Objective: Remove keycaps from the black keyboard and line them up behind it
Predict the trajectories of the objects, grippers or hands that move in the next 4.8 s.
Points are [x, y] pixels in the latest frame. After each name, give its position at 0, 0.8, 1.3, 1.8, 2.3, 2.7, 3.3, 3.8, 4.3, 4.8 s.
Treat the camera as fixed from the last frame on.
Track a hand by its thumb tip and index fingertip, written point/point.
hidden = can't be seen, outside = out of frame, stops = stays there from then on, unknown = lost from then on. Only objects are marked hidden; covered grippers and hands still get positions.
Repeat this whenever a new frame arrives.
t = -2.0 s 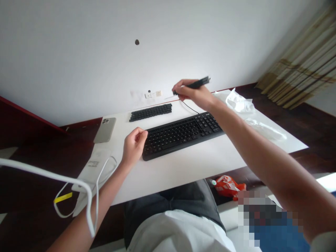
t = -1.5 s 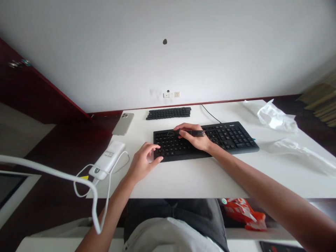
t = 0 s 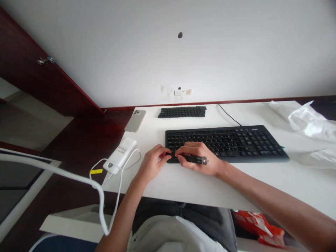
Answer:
black keycap puller with wire loop: [193, 159] [193, 147] [186, 133] [187, 133] [186, 134] [184, 137] [180, 141] [177, 145] [177, 139] [175, 139]
left hand: [170, 156]/[171, 155] [172, 164]/[170, 155] [172, 163]/[170, 156] [174, 163]/[169, 156] [174, 163]/[168, 156] [172, 160]/[170, 152] [172, 159]/[168, 156] stops
right hand: [179, 156]/[176, 158] [181, 151]/[176, 144] [177, 144]/[173, 143] [179, 145]/[176, 145] [178, 148]/[176, 147] [177, 150]/[176, 151] [171, 150]/[172, 156] [167, 152]/[173, 158] [167, 150]/[171, 158] [166, 147]/[174, 158]

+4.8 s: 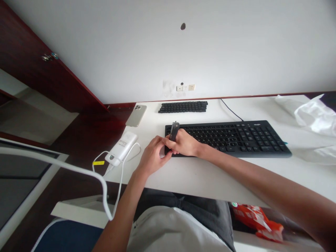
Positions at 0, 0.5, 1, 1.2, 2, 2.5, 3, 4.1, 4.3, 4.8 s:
black keycap puller with wire loop: [174, 133] [173, 129] [171, 127] [172, 128] [165, 163] [165, 163] [165, 161] [165, 162] stops
black keycap: hidden hidden hidden hidden [166, 129] [162, 114] [163, 112] stops
left hand: [169, 151]/[170, 142] [173, 151]/[173, 137] [172, 151]/[175, 145] [173, 152]/[174, 144] [163, 132]/[165, 130] [161, 116]/[163, 116] [160, 116]/[163, 115] [160, 116]/[162, 112] [158, 115]/[162, 112] [158, 119]/[165, 114]
right hand: [164, 140]/[172, 151] [165, 136]/[172, 145] [165, 135]/[172, 145] [166, 136]/[173, 147] [160, 179]/[174, 178] [161, 182]/[166, 185] [159, 180]/[165, 183] [159, 182]/[164, 185] stops

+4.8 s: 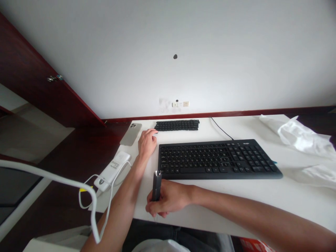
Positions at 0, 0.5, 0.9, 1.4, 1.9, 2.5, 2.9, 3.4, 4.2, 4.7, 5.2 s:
black keycap puller with wire loop: [156, 189] [157, 186] [181, 140] [181, 144] [179, 146] [177, 147] [177, 150] [176, 153] [174, 150] [173, 153] [175, 157]
left hand: [152, 137]/[159, 133] [152, 137]/[158, 130] [153, 138]/[157, 131] [160, 165]/[162, 161] [171, 180]/[168, 168] [171, 179]/[168, 169] [171, 179]/[168, 170] [170, 180]/[165, 167] [170, 180]/[167, 168] [170, 180]/[169, 168] [170, 180]/[167, 173]
right hand: [150, 213]/[155, 216] [148, 210]/[153, 214] [162, 152]/[165, 153] [164, 151]/[171, 156] [163, 153]/[171, 159] [164, 156]/[171, 162] [165, 160]/[173, 165] [165, 164]/[172, 169] [164, 160]/[169, 168] [164, 162]/[171, 172] [161, 172]/[170, 177]

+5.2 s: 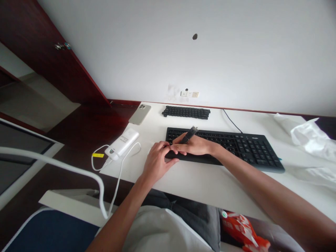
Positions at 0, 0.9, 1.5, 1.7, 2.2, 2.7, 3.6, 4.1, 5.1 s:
black keycap puller with wire loop: [186, 138] [183, 138] [185, 135] [185, 132] [194, 130] [174, 182] [174, 171] stops
black keycap: hidden hidden hidden hidden hidden [175, 120] [172, 118] [170, 117] [169, 116]
left hand: [175, 159]/[174, 153] [176, 158]/[178, 152] [180, 160]/[179, 144] [179, 160]/[178, 143] [174, 155]/[176, 143] [176, 122]/[177, 119] [171, 120]/[172, 118] [169, 118]/[170, 118] [168, 117]/[168, 115]
right hand: [172, 148]/[178, 155] [175, 147]/[179, 154] [171, 143]/[177, 151] [172, 142]/[179, 149] [186, 141]/[194, 150] [178, 207]/[183, 204] [175, 195]/[180, 194] stops

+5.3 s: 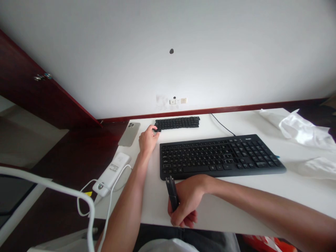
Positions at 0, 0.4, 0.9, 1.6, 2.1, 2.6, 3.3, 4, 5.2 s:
black keycap puller with wire loop: [173, 196] [173, 196] [173, 196] [173, 196] [173, 197] [188, 141] [188, 146] [185, 151] [184, 160]
left hand: [158, 133]/[157, 130] [154, 134]/[155, 131] [156, 134]/[156, 132] [156, 134]/[156, 130] [158, 133]/[158, 132] [165, 146]/[167, 145] [180, 179]/[177, 169] [180, 178]/[174, 168] [182, 180]/[177, 172]
right hand: [176, 238]/[184, 228] [176, 239]/[184, 228] [177, 233]/[184, 228] [177, 232]/[184, 228] [178, 236]/[185, 229] [177, 161]/[182, 163] [177, 162]/[183, 162] [177, 172]/[179, 167] [175, 177]/[185, 182]

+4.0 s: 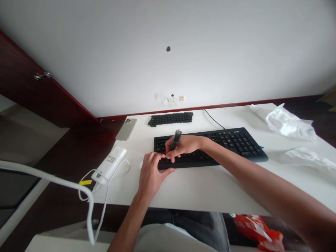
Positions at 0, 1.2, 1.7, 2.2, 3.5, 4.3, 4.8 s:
black keycap puller with wire loop: [175, 142] [173, 150] [169, 146] [171, 138] [172, 138] [169, 177] [169, 170]
black keycap: hidden hidden hidden hidden [167, 159] [160, 127] [158, 126]
left hand: [171, 168]/[165, 158] [173, 169]/[168, 162] [172, 171]/[170, 160] [170, 172]/[169, 155] [165, 162]/[168, 157] [161, 126]/[162, 124] [158, 128]/[160, 125]
right hand: [166, 160]/[170, 157] [165, 165]/[174, 169] [162, 157]/[169, 163] [164, 153]/[170, 156] [167, 154]/[173, 156] [171, 210]/[178, 200] [168, 200]/[176, 195]

